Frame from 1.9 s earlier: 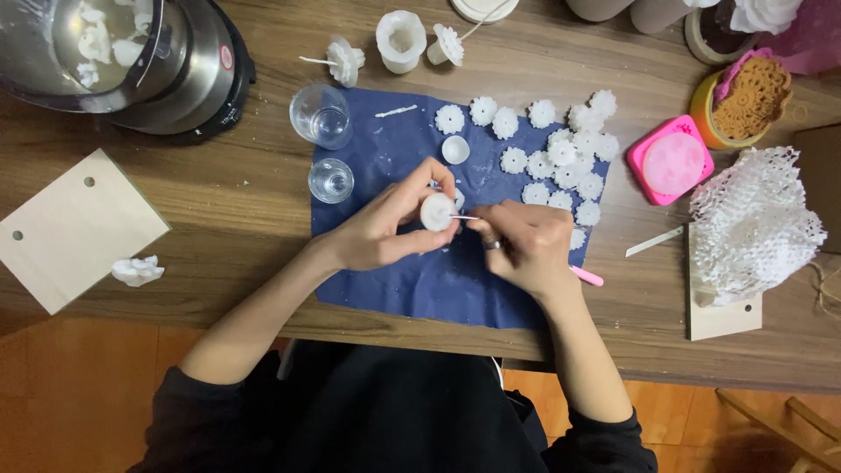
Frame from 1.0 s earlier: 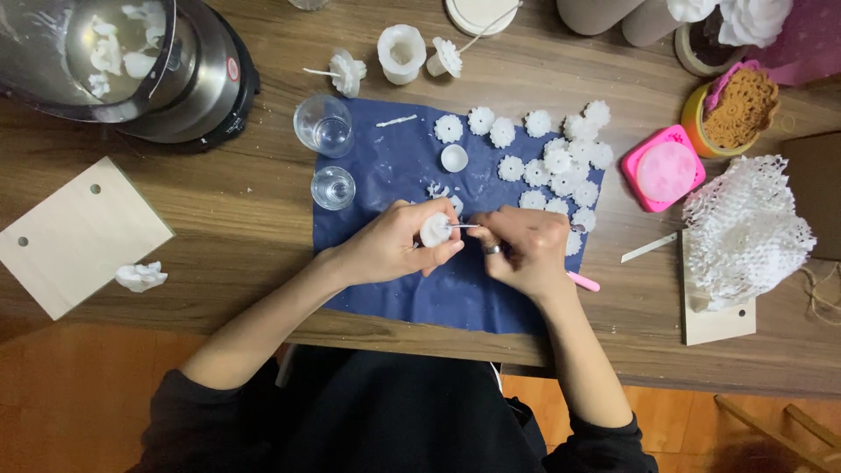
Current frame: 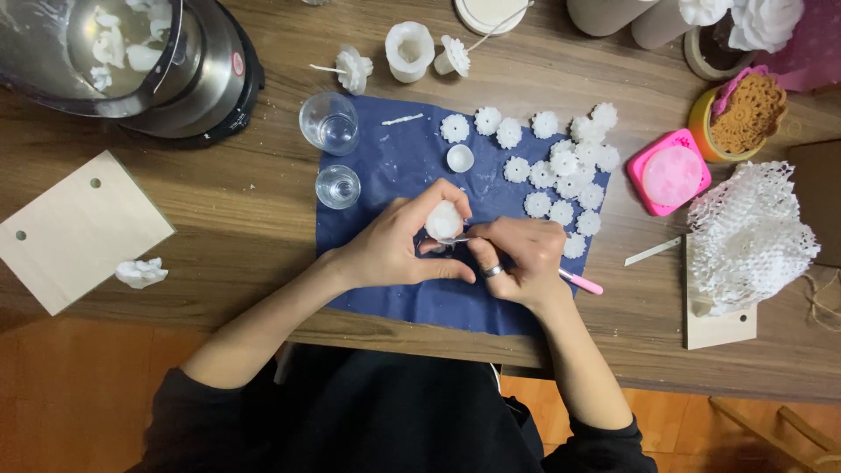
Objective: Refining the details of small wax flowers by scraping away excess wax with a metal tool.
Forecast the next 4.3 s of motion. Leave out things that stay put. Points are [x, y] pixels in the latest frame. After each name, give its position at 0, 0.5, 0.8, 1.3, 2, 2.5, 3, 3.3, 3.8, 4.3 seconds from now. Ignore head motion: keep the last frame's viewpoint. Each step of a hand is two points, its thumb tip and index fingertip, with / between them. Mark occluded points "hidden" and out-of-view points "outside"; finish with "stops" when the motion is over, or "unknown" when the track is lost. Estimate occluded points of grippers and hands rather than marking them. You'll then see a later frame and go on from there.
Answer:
round white wax piece: [444, 221] [449, 231] [450, 231] [455, 237] [421, 217] [427, 217] [441, 216] [440, 219] [447, 221] [451, 206]
thin metal scraping tool: [465, 239] [467, 234] [469, 228] [476, 216] [478, 231] [480, 238] [464, 232] [463, 235] [468, 235] [478, 218]
left hand: [470, 278]/[464, 218] [469, 247]/[467, 228] [471, 242]/[470, 219] [467, 238]/[480, 214] [456, 218]/[460, 221] [451, 213]/[464, 219] [468, 241]/[458, 206] [444, 225]/[456, 216] [441, 211]/[459, 221] [448, 198]/[468, 207]
right hand: [469, 236]/[469, 243] [468, 233]/[469, 242] [470, 228]/[467, 241] [478, 215]/[477, 235] [465, 231]/[479, 248] [474, 238]/[481, 245] [468, 233]/[473, 244] [461, 237]/[471, 249] [475, 233]/[480, 238] [487, 217]/[490, 222]

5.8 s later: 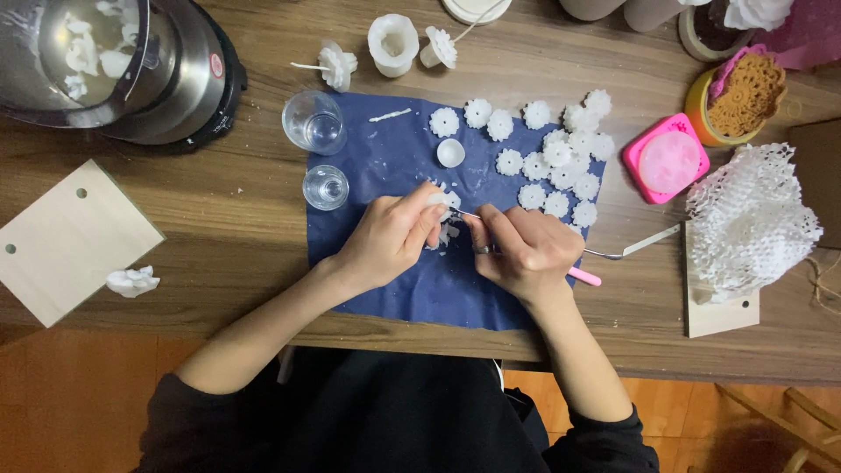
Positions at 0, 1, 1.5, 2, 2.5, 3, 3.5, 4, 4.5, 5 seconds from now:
round white wax piece: [440, 205] [445, 216] [445, 220] [444, 226] [445, 234] [434, 191] [438, 200] [435, 200] [420, 205] [410, 222]
thin metal scraping tool: [472, 215] [472, 221] [474, 225] [470, 231] [472, 242] [477, 233] [484, 247] [471, 208] [463, 215] [448, 218]
left hand: [441, 205]/[440, 224] [446, 215]/[451, 232] [445, 214]/[451, 242] [445, 216]/[448, 256] [447, 222]/[453, 260] [436, 198]/[458, 182] [440, 203]/[463, 189] [453, 217]/[463, 184] [441, 203]/[444, 219] [417, 194]/[458, 213]
right hand: [477, 214]/[483, 221] [471, 217]/[478, 230] [466, 219]/[474, 230] [465, 226]/[471, 233] [462, 244]/[468, 244] [463, 234]/[495, 242] [457, 258]/[511, 256] [477, 210]/[474, 215] [464, 212]/[467, 219] [455, 220]/[458, 226]

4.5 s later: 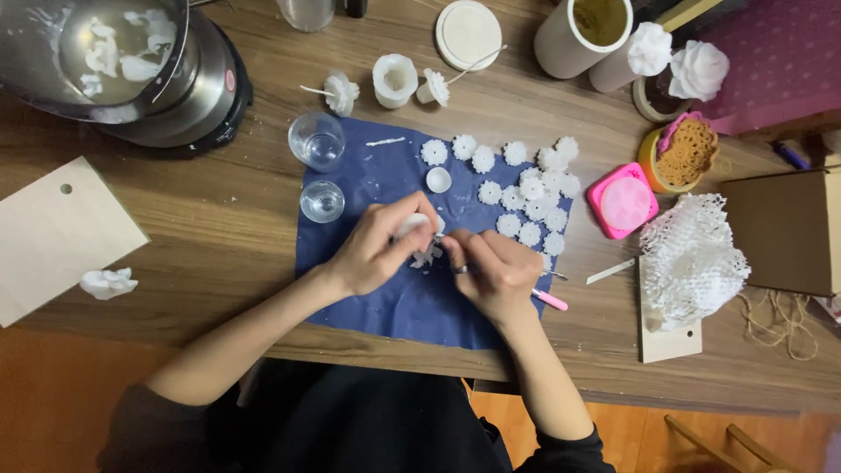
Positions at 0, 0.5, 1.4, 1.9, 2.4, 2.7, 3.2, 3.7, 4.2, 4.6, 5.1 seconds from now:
round white wax piece: [413, 227] [401, 243] [400, 244] [398, 250] [405, 255] [427, 232] [432, 215] [443, 215] [446, 216] [446, 223] [439, 211]
thin metal scraping tool: [449, 239] [435, 242] [418, 247] [412, 259] [420, 259] [458, 244] [453, 232] [458, 227] [467, 227] [463, 239] [475, 248]
left hand: [432, 227]/[433, 241] [411, 217]/[445, 237] [420, 215]/[443, 200] [417, 218]/[447, 205] [421, 224]/[470, 207] [443, 237]/[434, 239] [430, 209]/[448, 218] [434, 207]/[463, 199] [438, 215]/[458, 200] [438, 220]/[459, 200] [423, 208]/[448, 190]
right hand: [451, 237]/[453, 244] [442, 243]/[443, 249] [422, 251]/[420, 254] [419, 264]/[422, 260] [421, 262]/[423, 264] [450, 242]/[461, 250] [452, 229]/[454, 241] [460, 225]/[458, 233] [471, 225]/[469, 235] [462, 235]/[457, 243] [456, 242]/[476, 259]

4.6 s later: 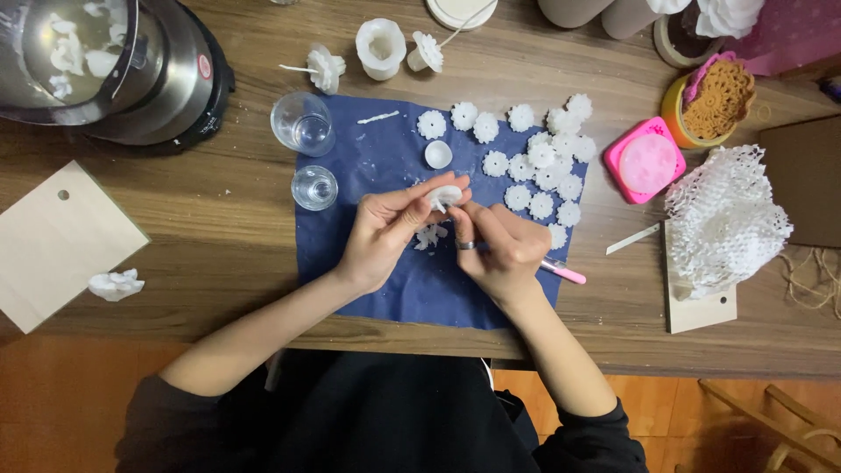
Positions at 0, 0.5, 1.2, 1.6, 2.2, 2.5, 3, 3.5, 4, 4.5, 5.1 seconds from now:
round white wax piece: [443, 198] [435, 187] [445, 195] [443, 195] [442, 198] [448, 204] [426, 214] [406, 223] [411, 222] [393, 232] [423, 210]
thin metal scraping tool: [463, 214] [475, 223] [467, 198] [463, 201] [461, 210] [462, 216] [461, 225] [425, 232] [441, 229] [412, 238] [447, 221]
left hand: [433, 196]/[455, 173] [416, 185]/[444, 163] [437, 199]/[455, 179] [432, 200]/[450, 177] [435, 204]/[449, 176] [443, 215]/[463, 176] [434, 201]/[472, 181] [410, 191]/[446, 174] [371, 173]/[444, 152] [405, 205]/[436, 172] [413, 197]/[441, 184]
right hand: [461, 210]/[457, 219] [454, 219]/[478, 234] [474, 195]/[475, 201] [472, 201]/[472, 211] [456, 207]/[458, 221] [457, 209]/[454, 225] [443, 225]/[448, 230] [417, 234]/[420, 242] [438, 226]/[443, 233] [409, 241]/[410, 247] [440, 217]/[446, 225]

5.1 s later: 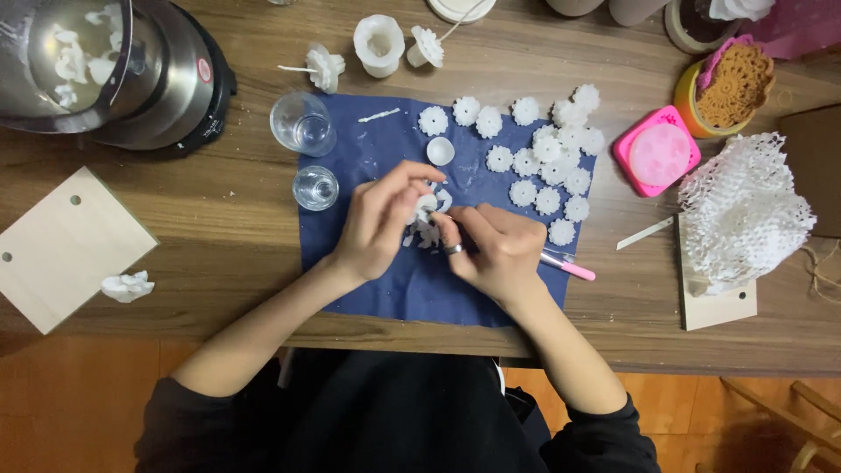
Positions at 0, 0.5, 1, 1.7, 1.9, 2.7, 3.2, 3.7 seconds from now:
left hand: [411, 195]/[441, 181] [412, 183]/[446, 207] [427, 185]/[449, 221] [422, 189]/[447, 201] [423, 190]/[445, 200] [446, 224]/[445, 189] [442, 218]/[440, 214] [447, 223]/[442, 217]
right hand: [441, 215]/[448, 223] [444, 220]/[453, 229] [446, 230]/[462, 232] [448, 218]/[468, 226] [447, 226]/[473, 232] [461, 211]/[453, 188] [463, 216]/[435, 206] [462, 219]/[439, 216]

